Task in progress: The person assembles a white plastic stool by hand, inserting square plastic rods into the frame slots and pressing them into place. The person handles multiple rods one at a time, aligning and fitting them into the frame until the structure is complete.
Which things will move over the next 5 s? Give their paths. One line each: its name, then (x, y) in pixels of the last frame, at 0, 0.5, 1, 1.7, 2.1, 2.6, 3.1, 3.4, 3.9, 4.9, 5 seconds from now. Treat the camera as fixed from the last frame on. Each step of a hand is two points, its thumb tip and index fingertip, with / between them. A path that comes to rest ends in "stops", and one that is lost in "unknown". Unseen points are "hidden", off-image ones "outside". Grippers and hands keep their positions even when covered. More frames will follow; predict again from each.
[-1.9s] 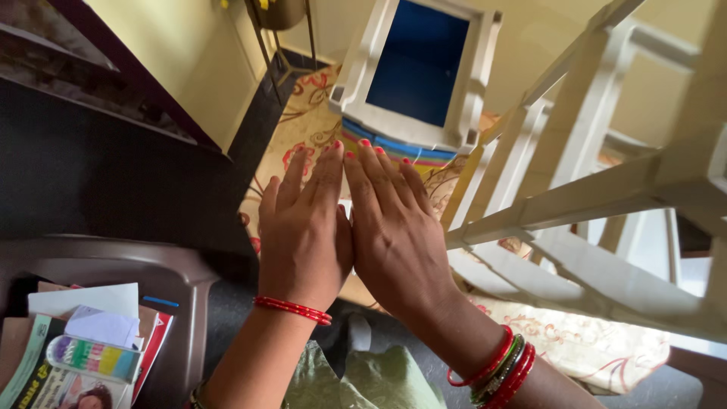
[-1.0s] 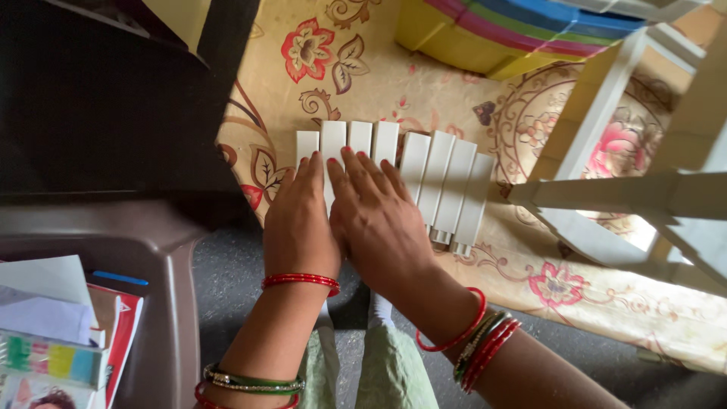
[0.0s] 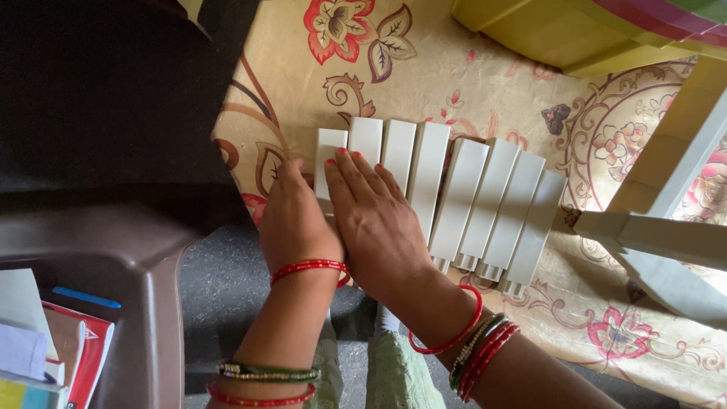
white square plastic rod: (328, 182) (330, 187) (329, 190) (328, 243) (406, 376) hidden hidden hidden hidden hidden hidden
left hand: (320, 190)/(304, 164) (336, 199)/(311, 185) (334, 196)/(309, 187) (351, 205)/(317, 185) (391, 179)/(334, 161) (449, 233)/(388, 184) outside unknown
right hand: (345, 224)/(333, 160) (339, 224)/(332, 163) (324, 239)/(328, 165) (331, 247)/(324, 157) (359, 255)/(348, 124) (413, 340)/(426, 181) unknown

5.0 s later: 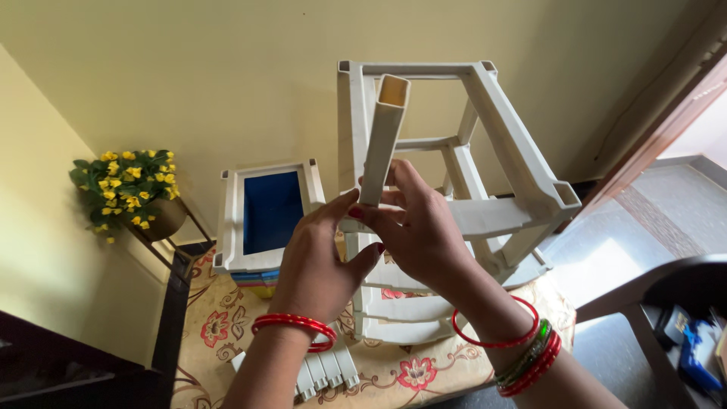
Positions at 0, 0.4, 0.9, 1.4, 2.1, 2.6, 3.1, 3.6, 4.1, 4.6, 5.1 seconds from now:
white square plastic rod: (382, 145) (390, 146) (378, 140) (367, 145) (369, 151) (360, 151) (360, 169) (362, 163) (327, 180) stops
left hand: (377, 245)/(358, 187) (376, 220)/(356, 185) (377, 231)/(359, 197) (373, 230)/(361, 195) (372, 246)/(346, 212) (374, 231)/(355, 197) (375, 230)/(357, 195) (376, 226)/(369, 187) (304, 206)/(302, 149) (183, 282)/(172, 216) (70, 348)/(28, 278)
right hand: (357, 210)/(370, 182) (363, 196)/(371, 165) (358, 194)/(366, 160) (345, 198)/(347, 171) (352, 207)/(352, 173) (344, 209)/(350, 191) (345, 222)/(355, 197) (351, 220)/(361, 194) (326, 187)/(340, 90) (197, 289)/(158, 227) (74, 358)/(32, 289)

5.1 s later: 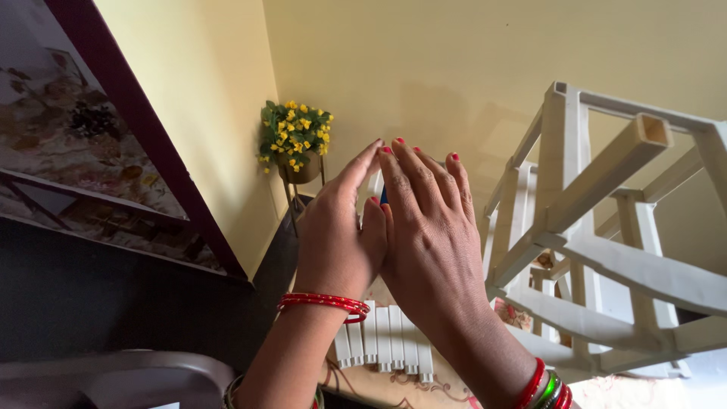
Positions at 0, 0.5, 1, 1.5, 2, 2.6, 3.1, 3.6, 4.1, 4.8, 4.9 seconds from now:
white square plastic rod: hidden hidden hidden hidden hidden hidden (339, 321) (339, 321) (334, 325) (337, 311) (339, 303)
left hand: (372, 202)/(375, 138) (340, 198)/(337, 150) (349, 222)/(355, 174) (377, 243)/(379, 202) (371, 266)/(376, 231) (361, 290)/(352, 264) (349, 308)/(339, 289) (341, 326)/(330, 312) (339, 331)/(326, 317) (345, 315)/(329, 302) (348, 305)/(332, 293)
right hand: (379, 211)/(390, 148) (332, 217)/(345, 159) (344, 228)/(363, 176) (376, 249)/(394, 204) (371, 267)/(386, 231) (350, 295)/(366, 264) (341, 315)/(351, 289) (337, 332)/(345, 308) (331, 334)/(343, 310) (339, 322)/(346, 300) (339, 314)/(349, 291)

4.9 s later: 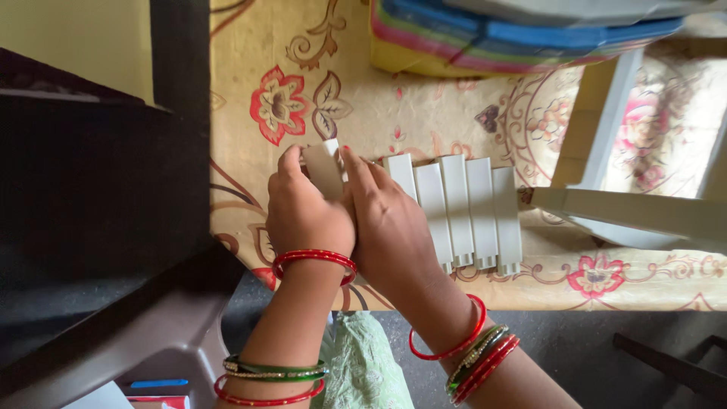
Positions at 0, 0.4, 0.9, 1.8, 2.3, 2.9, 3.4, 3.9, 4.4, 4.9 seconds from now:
white square plastic rod: (328, 176) (394, 133) hidden hidden hidden hidden hidden hidden hidden hidden
left hand: (351, 171)/(300, 147) (431, 130)/(364, 78) unknown
right hand: (339, 209)/(348, 146) (375, 215)/(409, 143) unknown

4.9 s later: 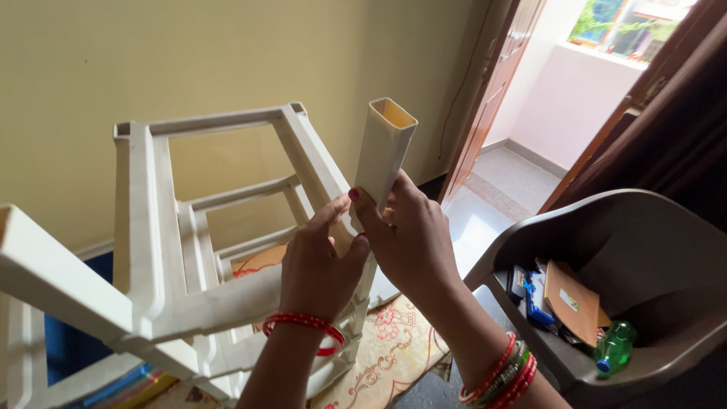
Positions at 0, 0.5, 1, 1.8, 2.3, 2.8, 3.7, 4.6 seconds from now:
white square plastic rod: (381, 162) (379, 171) (382, 168) (411, 173) (410, 178) (400, 185) (374, 180) (374, 174)
left hand: (364, 238)/(347, 195) (388, 246)/(356, 205) (401, 260)/(372, 221) (392, 246)/(377, 226) (374, 244)/(374, 231) (399, 278)/(378, 235) (390, 249)/(367, 217) (393, 272)/(370, 234)
right hand: (355, 192)/(367, 179) (376, 205)/(391, 189) (382, 206)/(393, 195) (400, 203)/(410, 188) (400, 208)/(404, 199) (393, 219)/(403, 207) (375, 226)/(365, 223) (388, 240)/(381, 214)

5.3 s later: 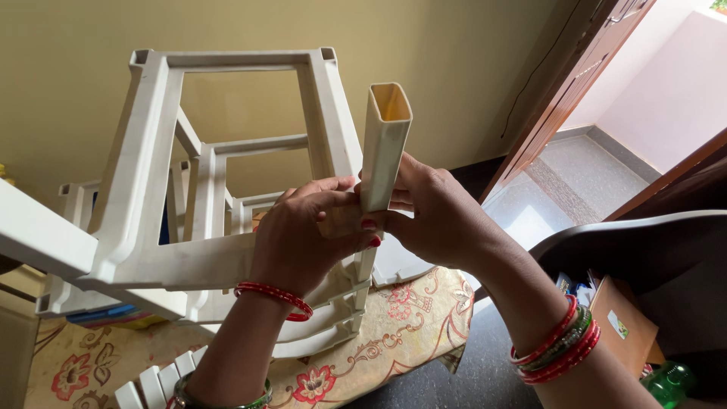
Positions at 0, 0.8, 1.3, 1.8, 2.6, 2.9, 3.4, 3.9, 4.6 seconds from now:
white square plastic rod: (383, 153) (374, 133) (343, 104) (343, 104) (343, 104) (343, 104) hidden hidden hidden
left hand: (378, 241)/(359, 202) (377, 233)/(362, 196) (301, 314)/(303, 265) outside outside outside outside outside outside/(110, 403)
right hand: (367, 216)/(366, 177) (365, 221)/(370, 182) (344, 309)/(362, 269) outside outside outside outside outside (117, 408)/(93, 397)

